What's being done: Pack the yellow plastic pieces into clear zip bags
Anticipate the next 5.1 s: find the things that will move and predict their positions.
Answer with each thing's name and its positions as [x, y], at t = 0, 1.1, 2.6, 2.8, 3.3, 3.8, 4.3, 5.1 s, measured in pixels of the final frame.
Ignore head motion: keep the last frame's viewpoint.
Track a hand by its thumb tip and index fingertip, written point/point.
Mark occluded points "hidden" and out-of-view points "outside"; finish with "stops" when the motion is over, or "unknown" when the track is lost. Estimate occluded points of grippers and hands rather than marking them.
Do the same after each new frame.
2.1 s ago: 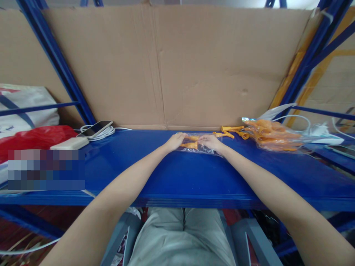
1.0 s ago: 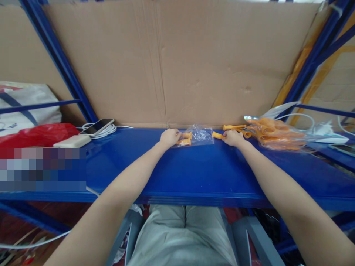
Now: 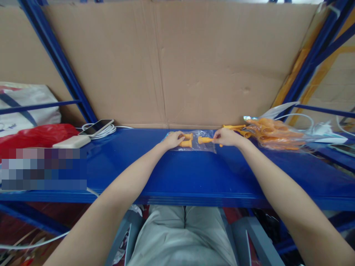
yellow plastic piece: [209, 140] [208, 139] [197, 137] [198, 136] [199, 137] [198, 136] [196, 135] [195, 136]
left hand: [183, 138]/[184, 136] [185, 139]/[188, 137] [183, 135]/[180, 132] [184, 135]/[181, 132] [187, 136]/[184, 132] [181, 130]/[182, 128] [180, 130]/[184, 131] [184, 138]/[186, 140]
right hand: [214, 141]/[214, 143] [211, 141]/[210, 143] [206, 140]/[206, 138] [208, 138]/[208, 136] [203, 139]/[205, 140] [205, 140]/[205, 138] [203, 139]/[205, 138] [199, 146]/[198, 146]

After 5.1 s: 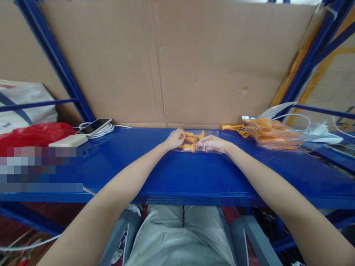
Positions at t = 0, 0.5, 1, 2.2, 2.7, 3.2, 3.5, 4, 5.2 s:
yellow plastic piece: [242, 133] [242, 133] [242, 133] [239, 131] [229, 138] [222, 141] [215, 137] [215, 134] [209, 138]
left hand: [182, 138]/[185, 139] [185, 138]/[186, 141] [185, 138]/[186, 140] [179, 138]/[180, 139] [180, 138]/[180, 139] [179, 138]/[180, 137] stops
right hand: [197, 146]/[196, 146] [196, 145]/[192, 142] [202, 141]/[200, 138] [233, 133]/[238, 131] [222, 136]/[223, 140] [227, 141]/[223, 142] [218, 139]/[215, 138] [218, 135]/[215, 135] [214, 139]/[210, 139]

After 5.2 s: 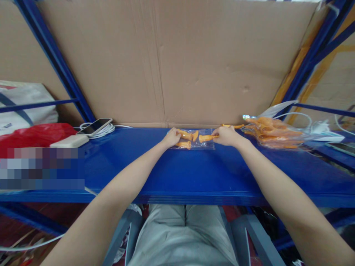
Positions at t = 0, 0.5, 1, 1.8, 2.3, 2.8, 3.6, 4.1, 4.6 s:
yellow plastic piece: [210, 137] [200, 139] [197, 139] [196, 141] [192, 139] [190, 138] [188, 136] [187, 136] hidden
left hand: [179, 134]/[180, 135] [180, 134]/[181, 134] [178, 131]/[179, 132] [180, 132]/[181, 131] [180, 131]/[179, 131] [178, 132]/[178, 131] [176, 134]/[178, 132] [175, 133]/[176, 131] [172, 132]/[174, 129]
right hand: [215, 138]/[211, 138] [206, 141]/[201, 142] [203, 142]/[202, 142] [198, 139]/[196, 138] [203, 140]/[203, 145] [205, 144]/[198, 142] [202, 143]/[194, 137] [202, 142]/[196, 137] [228, 129]/[224, 125]

